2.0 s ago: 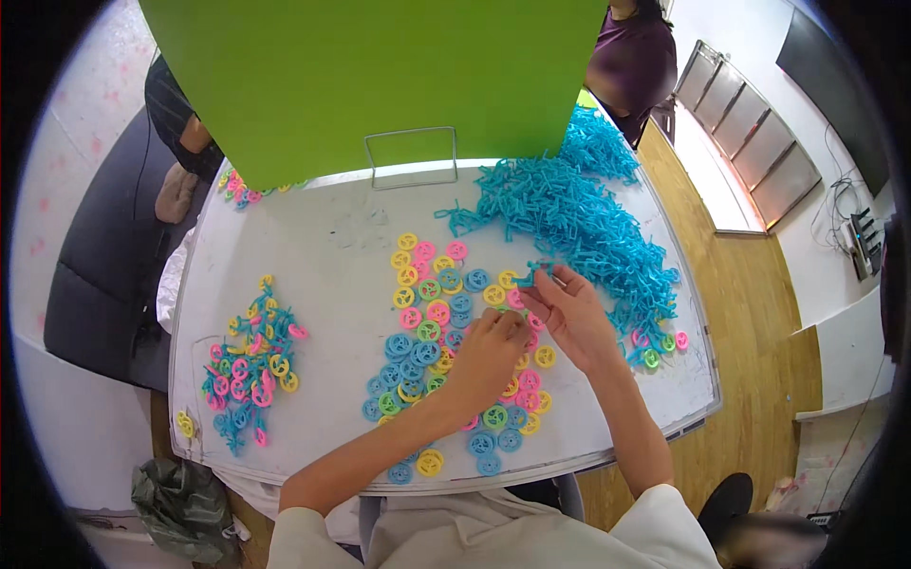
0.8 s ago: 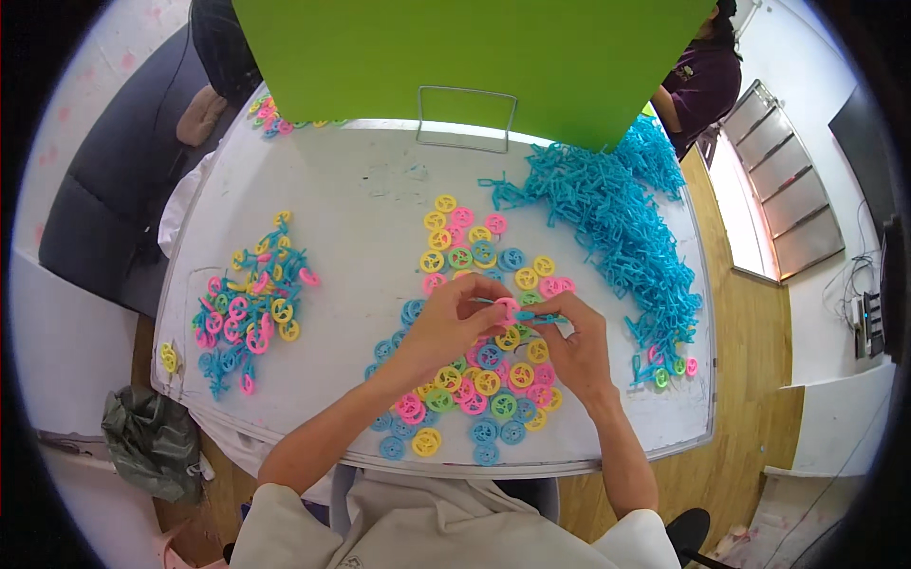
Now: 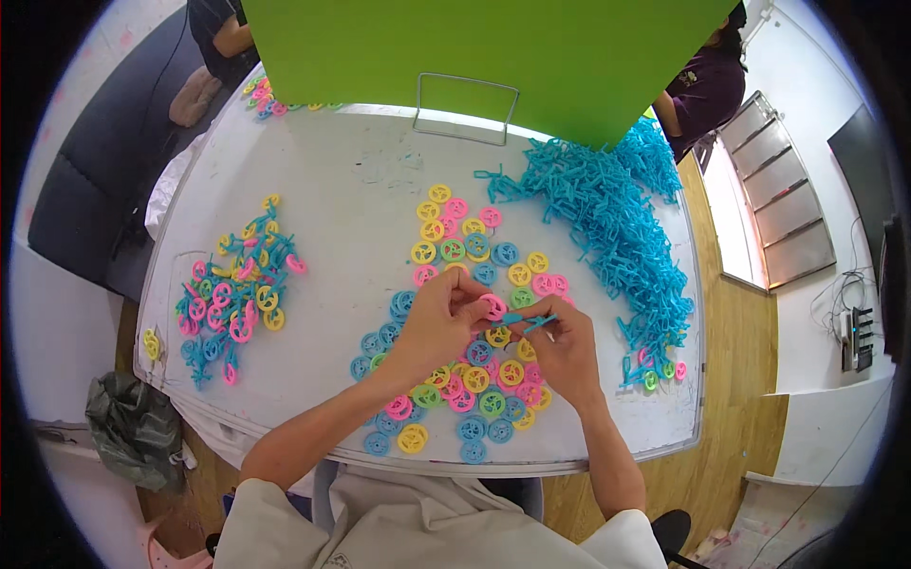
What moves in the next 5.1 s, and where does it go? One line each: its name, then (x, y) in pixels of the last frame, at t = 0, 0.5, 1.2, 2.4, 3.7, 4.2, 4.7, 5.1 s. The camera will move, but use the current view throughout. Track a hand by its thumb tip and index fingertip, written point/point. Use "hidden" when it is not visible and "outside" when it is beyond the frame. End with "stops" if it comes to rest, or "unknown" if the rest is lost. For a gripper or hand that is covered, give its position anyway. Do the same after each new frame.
teal plastic toy frame: (524, 321) (540, 306) (545, 293) (530, 308) (522, 314) (518, 315) (508, 312) (543, 303)
pink toy wheel: (491, 306) (508, 308) (510, 306) hidden (511, 342) (507, 344) (502, 346) (499, 313)
pink toy wheel: hidden hidden hidden (495, 302) (507, 295) (505, 297) (487, 298) (515, 308)
left hand: (489, 303)/(485, 298) (487, 307)/(500, 298) (505, 314)/(509, 304) (496, 303)/(491, 296) (497, 296)/(501, 282) (494, 302)/(496, 287) (484, 288)/(490, 282) (483, 297)/(491, 278)
right hand: (526, 328)/(519, 317) (525, 311)/(522, 310) (533, 304)/(539, 286) (517, 316)/(517, 298) (522, 305)/(520, 297) (521, 305)/(520, 300) (517, 321)/(513, 304) (536, 312)/(537, 293)

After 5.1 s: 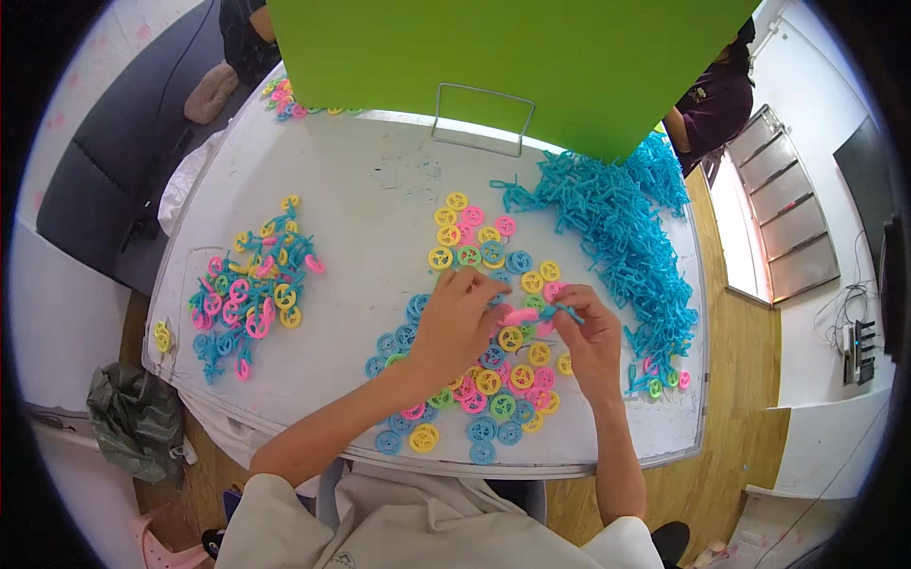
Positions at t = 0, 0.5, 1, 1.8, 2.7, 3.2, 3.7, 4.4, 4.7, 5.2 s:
teal plastic toy frame: (555, 310) (530, 310) hidden hidden hidden hidden hidden hidden hidden hidden
pink toy wheel: (528, 314) (502, 301) hidden hidden hidden hidden hidden hidden hidden hidden
teal plastic toy frame: hidden hidden hidden (608, 301) (533, 345) (534, 316) (533, 320) (530, 329) (534, 318) (538, 313)
green toy wheel: hidden hidden (527, 304) (522, 302) (508, 314) (501, 315) (498, 313) (498, 312) (502, 314) (509, 314)
left hand: (497, 303)/(505, 285) (502, 305)/(516, 296) (248, 274)/(252, 258) (528, 314)/(532, 293) (513, 313)/(505, 309) (504, 302)/(497, 305) (507, 307)/(494, 305) (498, 315)/(492, 307) (496, 314)/(497, 307) (496, 310)/(509, 300)
right hand: (548, 318)/(550, 300) (530, 327)/(532, 311) (619, 294)/(633, 274) (610, 299)/(623, 285) (520, 334)/(523, 315) (557, 309)/(537, 295) (515, 334)/(518, 314) (510, 335)/(513, 325) (518, 328)/(514, 320) (525, 324)/(528, 319)

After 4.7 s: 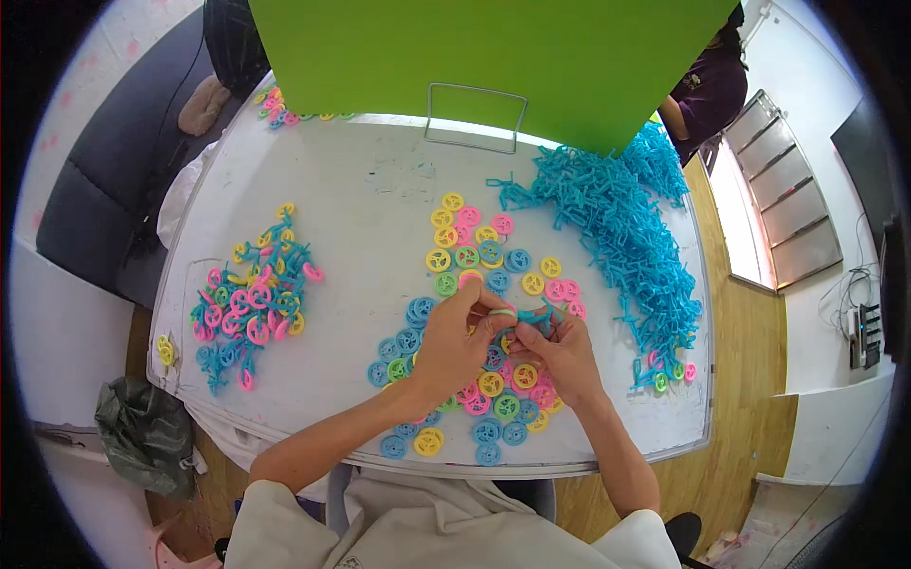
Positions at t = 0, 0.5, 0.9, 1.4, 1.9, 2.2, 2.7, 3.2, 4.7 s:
teal plastic toy frame: (535, 317) (538, 311) (542, 316) (543, 314) (543, 319) (542, 316) (563, 299) (556, 310) (526, 323)
green toy wheel: (503, 314) (510, 314) (516, 320) (514, 316) (508, 318) (508, 320) (545, 341) hidden (522, 356)
green toy wheel: (447, 284) (447, 284) (447, 284) (447, 284) (447, 284) (447, 284) (449, 286) (451, 288) (500, 312)
left hand: (496, 314)/(497, 308) (495, 311)/(509, 299) (493, 319)/(511, 306) (495, 317)/(508, 304) (500, 318)/(506, 305) (500, 324)/(508, 303) (489, 295)/(488, 268) (442, 295)/(452, 272) (499, 314)/(496, 303)
right hand: (518, 328)/(515, 319) (525, 323)/(529, 318) (530, 323)/(528, 321) (529, 320)/(531, 320) (525, 330)/(531, 323) (535, 322)/(542, 299) (559, 303)/(560, 274) (540, 309)/(536, 290) (520, 320)/(526, 293)

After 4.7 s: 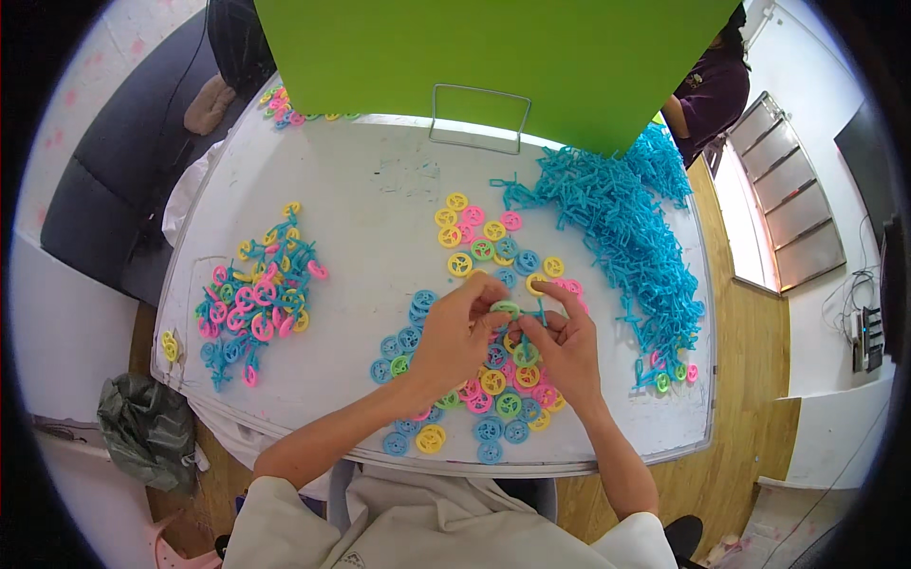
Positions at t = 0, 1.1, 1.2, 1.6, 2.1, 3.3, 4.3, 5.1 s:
teal plastic toy frame: (530, 321) (516, 331) (518, 331) (479, 304) hidden (347, 269) stops
green toy wheel: (525, 354) (515, 355) (516, 343) (469, 332) hidden (333, 292) stops
green toy wheel: (504, 310) (513, 310) (515, 310) (472, 281) hidden (338, 256) stops
teal plastic toy frame: hidden hidden hidden hidden (626, 292) (528, 314) (545, 315) (545, 311)
pink toy wheel: (481, 283) (481, 283) (481, 283) (481, 283) (481, 283) (501, 304) (511, 314) (519, 316)
left hand: (502, 313)/(500, 302) (499, 310)/(510, 292) (500, 310)/(510, 294) (458, 263)/(475, 262) (315, 241)/(323, 235) (506, 301)/(505, 303) (503, 312)/(512, 308) (498, 322)/(525, 294)
right hand: (524, 318)/(530, 292) (523, 324)/(526, 313) (524, 324)/(529, 310) (513, 349)/(510, 314) (613, 288)/(626, 273) (553, 309)/(549, 288) (533, 320)/(533, 321) (536, 317)/(539, 324)

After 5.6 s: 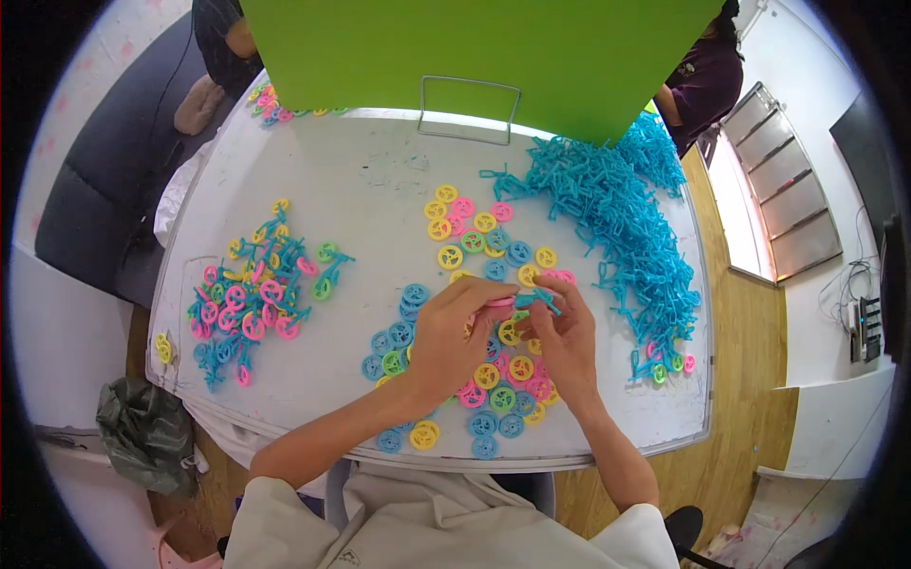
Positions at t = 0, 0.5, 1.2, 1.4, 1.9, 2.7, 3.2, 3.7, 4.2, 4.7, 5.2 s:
teal plastic toy frame: (537, 300) (562, 294) (552, 300) (555, 299) (547, 301) (530, 320) (528, 318) (522, 318) (491, 305) (404, 289) (325, 275)
pink toy wheel: (501, 303) (559, 325) hidden hidden hidden (529, 344) (523, 341) (513, 343) (471, 338) (318, 304) (320, 304)
pink toy wheel: hidden (508, 308) (500, 308) (500, 308) (503, 298) (509, 300) (515, 301) (509, 299) (481, 287) (386, 275) (304, 265)
teal plastic toy frame: hidden hidden hidden hidden hidden hidden hidden hidden hidden (620, 287) (563, 297)
left hand: (500, 310)/(512, 287) (501, 320)/(515, 296) (484, 307)/(490, 288) (486, 319)/(499, 289) (508, 303)/(504, 294) (501, 296)/(510, 284) (504, 302)/(511, 286) (498, 302)/(504, 289) (469, 267)/(482, 267) (301, 228)/(308, 223) (475, 315)/(476, 296)
right hand: (530, 308)/(533, 288) (575, 287)/(566, 265) (534, 302)/(530, 290) (533, 301)/(531, 293) (529, 306)/(532, 295) (524, 310)/(527, 292) (527, 310)/(531, 298) (520, 310)/(523, 304) (515, 322)/(521, 298) (609, 281)/(615, 272) (582, 274)/(572, 269)

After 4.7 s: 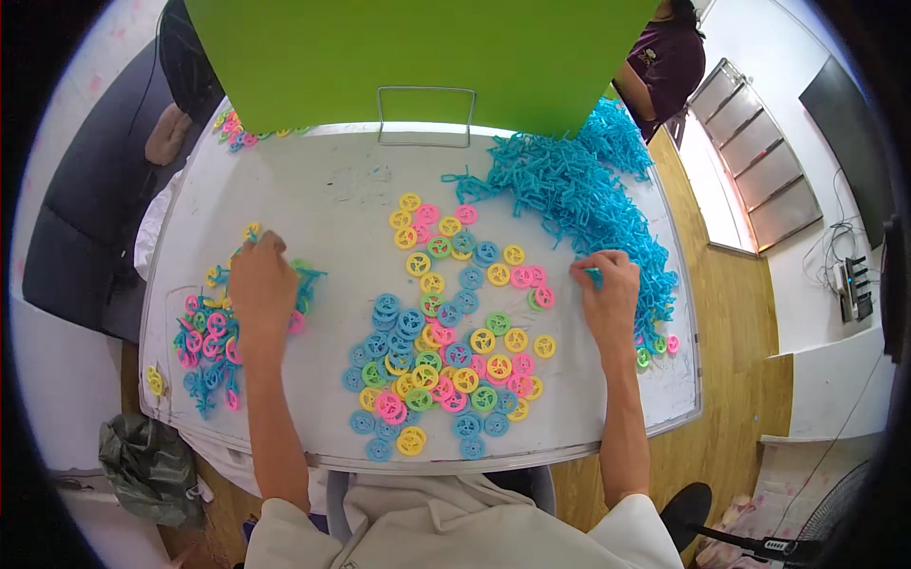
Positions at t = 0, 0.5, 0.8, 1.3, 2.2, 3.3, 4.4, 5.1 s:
teal plastic toy frame: (374, 301) (298, 294) stops
pink toy wheel: (355, 289) (277, 286) stops
teal plastic toy frame: (592, 276) (534, 292) (501, 302) (503, 304) (498, 306) (493, 310) (492, 315) (463, 331)
blue toy wheel: (448, 314) (446, 312) (469, 300) (472, 304) (477, 300) (474, 308) (477, 305) (463, 303)
left hand: (272, 251)/(278, 245) (448, 319)/(447, 300) (466, 293)/(462, 294) (468, 301)/(466, 298) (463, 300)/(474, 285) (462, 302)/(474, 288) (462, 301)/(468, 291) (454, 293)/(466, 288)
right hand: (581, 271)/(586, 262) (551, 268)/(541, 264) (516, 293)/(507, 287) (494, 312)/(489, 298) (495, 314)/(495, 296) (492, 310)/(494, 300) (486, 314)/(492, 310) (473, 350)/(470, 326)

